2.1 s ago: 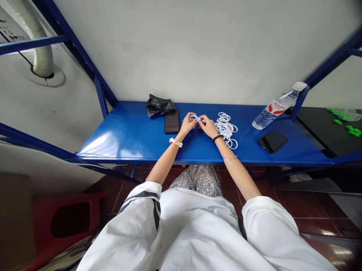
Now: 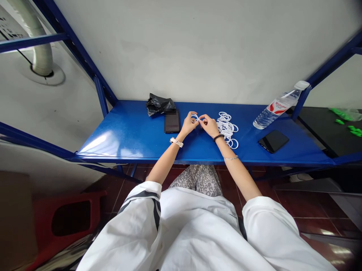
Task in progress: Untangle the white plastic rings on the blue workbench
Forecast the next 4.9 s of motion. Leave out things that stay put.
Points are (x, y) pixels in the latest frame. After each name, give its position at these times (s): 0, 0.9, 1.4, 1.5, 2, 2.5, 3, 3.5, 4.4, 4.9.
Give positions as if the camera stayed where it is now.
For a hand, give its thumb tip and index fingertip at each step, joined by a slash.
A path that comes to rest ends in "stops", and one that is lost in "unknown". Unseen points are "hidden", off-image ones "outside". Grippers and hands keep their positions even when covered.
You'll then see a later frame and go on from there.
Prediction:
left hand: (199, 122)/(197, 115) (200, 120)/(197, 114) (200, 118)/(197, 113) (199, 117)/(197, 113) (196, 112)/(197, 113) (197, 113)/(195, 117) (202, 118)/(201, 124) (198, 112)/(197, 121) (202, 115)/(199, 123) (202, 116)/(198, 123)
right hand: (199, 120)/(198, 120) (201, 119)/(199, 120) (200, 119)/(199, 119) (200, 118)/(199, 119) (201, 117)/(200, 118) (201, 117)/(200, 116) (203, 115)/(201, 113) (201, 116)/(199, 114) (201, 117)/(201, 118) (201, 116)/(200, 117)

